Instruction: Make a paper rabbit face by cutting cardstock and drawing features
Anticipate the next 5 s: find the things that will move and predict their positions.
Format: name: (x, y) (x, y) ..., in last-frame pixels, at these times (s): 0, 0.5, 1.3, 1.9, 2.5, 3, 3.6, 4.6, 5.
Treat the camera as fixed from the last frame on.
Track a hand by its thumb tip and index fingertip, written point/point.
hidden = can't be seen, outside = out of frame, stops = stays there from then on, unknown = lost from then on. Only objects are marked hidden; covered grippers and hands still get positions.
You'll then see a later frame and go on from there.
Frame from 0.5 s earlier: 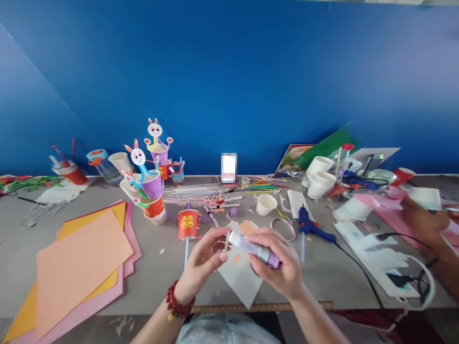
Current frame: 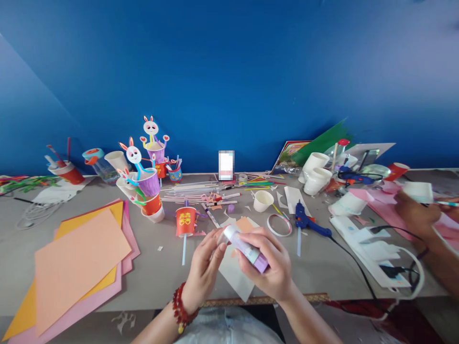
purple and white glue stick: (246, 248) (251, 247) (247, 259) (247, 254) (248, 250) (251, 245) (250, 246) (249, 251) (254, 253)
left hand: (223, 246)/(230, 228) (219, 246)/(228, 232) (223, 250)/(230, 234) (226, 253)/(234, 237) (224, 251)/(236, 246) (225, 252)/(235, 233) (224, 249)/(231, 231) (225, 254)/(233, 238) (224, 253)/(230, 236)
right hand: (241, 249)/(238, 238) (244, 246)/(243, 239) (239, 256)/(237, 253) (241, 250)/(240, 253) (241, 245)/(241, 250) (243, 241)/(242, 247) (242, 244)/(243, 250) (242, 249)/(242, 254) (241, 248)/(241, 253)

